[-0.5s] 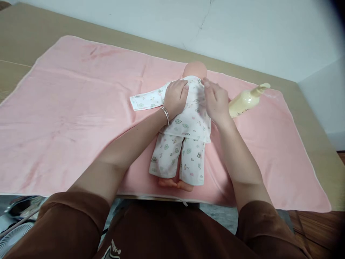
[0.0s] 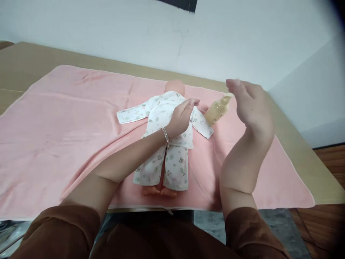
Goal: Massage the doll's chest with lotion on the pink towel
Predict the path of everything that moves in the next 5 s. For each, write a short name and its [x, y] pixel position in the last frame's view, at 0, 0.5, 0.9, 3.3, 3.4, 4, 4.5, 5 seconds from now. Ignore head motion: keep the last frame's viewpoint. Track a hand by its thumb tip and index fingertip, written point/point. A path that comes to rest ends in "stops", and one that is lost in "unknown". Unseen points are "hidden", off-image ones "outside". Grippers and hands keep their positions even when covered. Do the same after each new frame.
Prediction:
left hand: [194, 97]/[202, 100] [209, 92]/[218, 96] [200, 98]/[213, 101] unknown
right hand: [240, 81]/[225, 82] [231, 103]/[221, 97] [229, 102]/[219, 100] unknown

